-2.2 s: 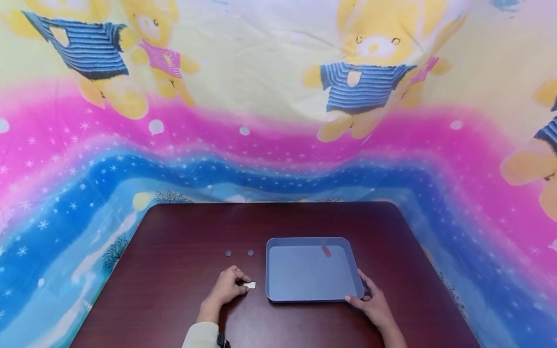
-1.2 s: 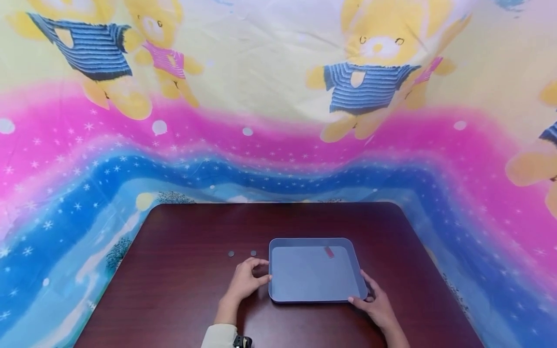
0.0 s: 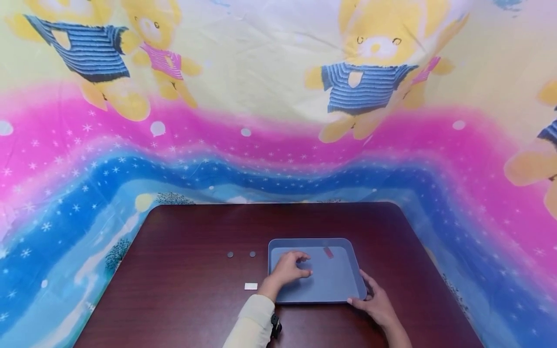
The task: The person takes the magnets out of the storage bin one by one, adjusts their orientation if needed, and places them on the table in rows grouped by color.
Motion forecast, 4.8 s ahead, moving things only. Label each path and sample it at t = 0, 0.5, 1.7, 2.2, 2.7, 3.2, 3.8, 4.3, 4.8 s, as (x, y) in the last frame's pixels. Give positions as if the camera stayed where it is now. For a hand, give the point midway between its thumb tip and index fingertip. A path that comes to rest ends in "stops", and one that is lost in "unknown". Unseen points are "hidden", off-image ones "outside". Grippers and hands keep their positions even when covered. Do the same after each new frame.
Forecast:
shiny rectangular magnet: (328, 252) (328, 252) (330, 252) (325, 258) (326, 263) (328, 266) stops
left hand: (314, 267) (325, 264) (334, 261) (327, 262) (327, 267) (329, 268) (328, 272) (332, 273) (333, 273)

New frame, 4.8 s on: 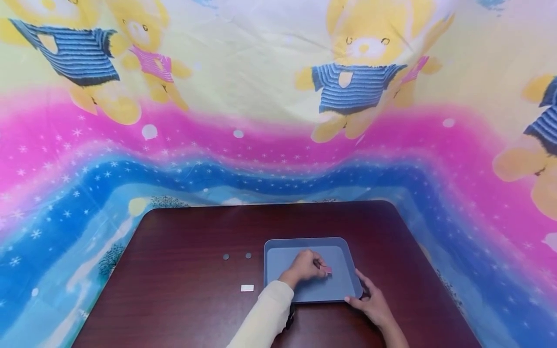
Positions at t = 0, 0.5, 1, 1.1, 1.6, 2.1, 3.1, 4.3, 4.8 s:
shiny rectangular magnet: (326, 269) (323, 271) (309, 276) (304, 276) (285, 273) (273, 274) (252, 273) (220, 275) (213, 285)
left hand: (328, 273) (327, 274) (312, 280) (308, 280) (289, 277) (277, 277) (255, 277) (223, 278) (216, 288)

